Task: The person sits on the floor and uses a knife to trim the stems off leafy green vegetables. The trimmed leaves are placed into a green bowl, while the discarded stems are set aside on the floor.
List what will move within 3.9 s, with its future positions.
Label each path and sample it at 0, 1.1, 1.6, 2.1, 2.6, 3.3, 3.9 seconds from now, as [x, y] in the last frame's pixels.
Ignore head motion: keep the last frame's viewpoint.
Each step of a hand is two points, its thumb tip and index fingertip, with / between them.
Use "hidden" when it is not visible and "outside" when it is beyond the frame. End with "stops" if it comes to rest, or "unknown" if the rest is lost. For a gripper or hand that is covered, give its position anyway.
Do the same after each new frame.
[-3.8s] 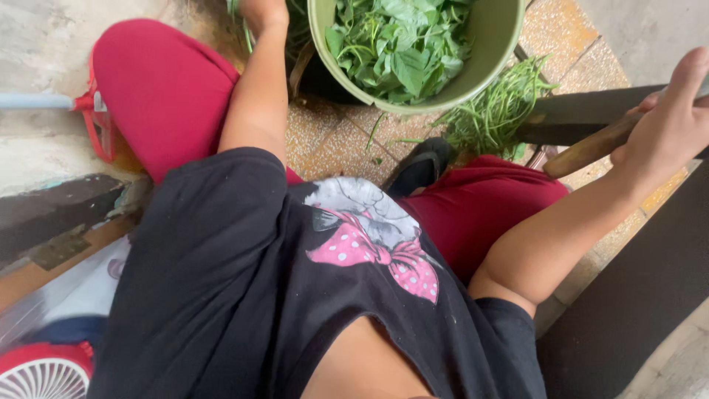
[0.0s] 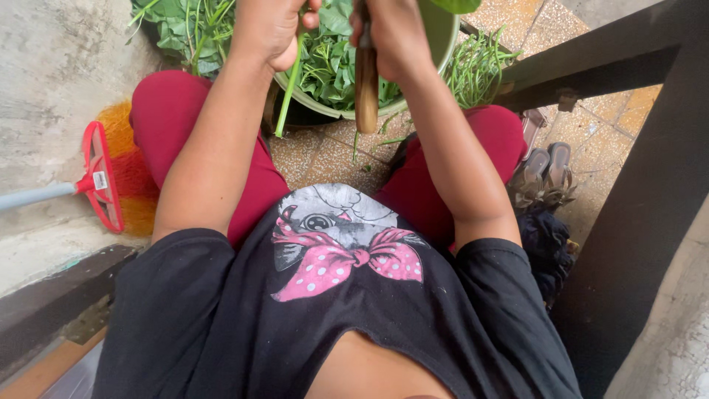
knife with wooden handle: [366, 39] [364, 51] [355, 55] [371, 43] [362, 52] [349, 58] [365, 48]
leafy green vegetable stalk: hidden [305, 71] [299, 60] hidden hidden hidden [312, 85]
right hand: outside/[356, 8] outside/[359, 15] outside outside/[376, 5] outside/[356, 19] outside outside/[359, 11]

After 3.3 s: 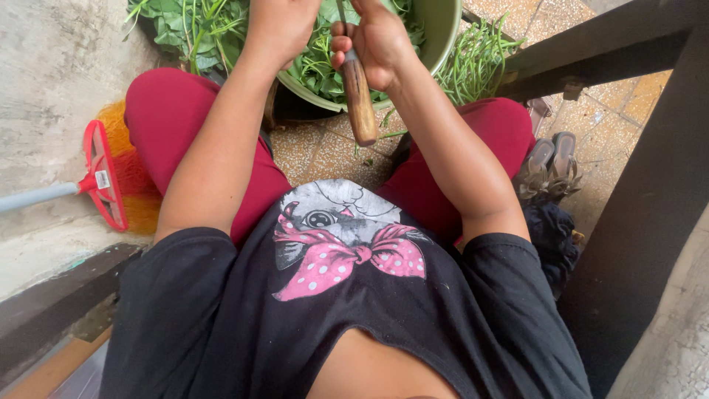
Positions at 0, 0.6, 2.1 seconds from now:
knife with wooden handle: [349, 53] [364, 43] [365, 51]
right hand: outside outside/[358, 6] outside/[364, 8]

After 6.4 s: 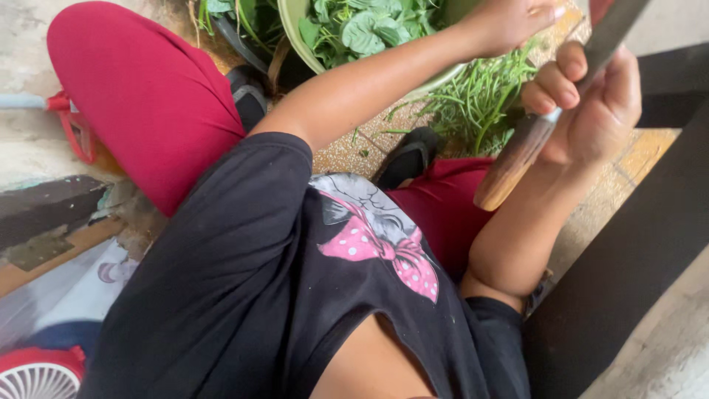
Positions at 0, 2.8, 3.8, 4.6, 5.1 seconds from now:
knife with wooden handle: [551, 111] [452, 68] [428, 67] [425, 83] hidden
leafy green vegetable stalk: hidden [305, 40] [315, 55] [322, 41] [326, 33]
left hand: [565, 22]/[548, 24] outside [386, 16]/[389, 23] unknown
right hand: [622, 43]/[603, 32] outside/[442, 12] [431, 3]/[424, 18] [436, 8]/[428, 56] [416, 48]/[450, 15]

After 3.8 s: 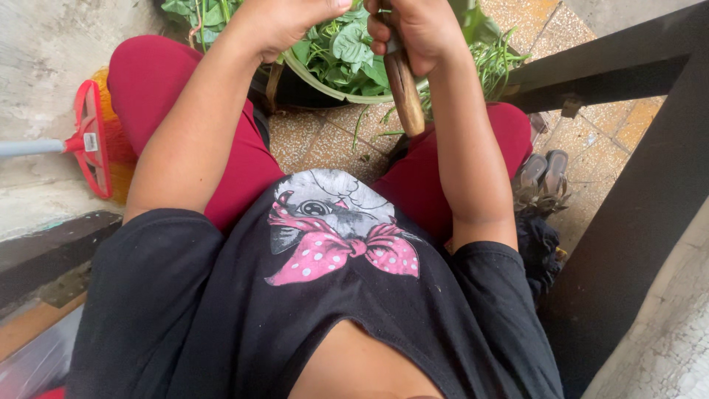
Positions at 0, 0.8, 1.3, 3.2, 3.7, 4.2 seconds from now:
knife with wooden handle: [392, 47] [394, 63] hidden [444, 72] [407, 61] [371, 50]
leafy green vegetable stalk: [281, 57] [287, 42] [290, 34] hidden hidden hidden
right hand: outside outside/[391, 36] [382, 32]/outside [439, 16]/[433, 37] unknown

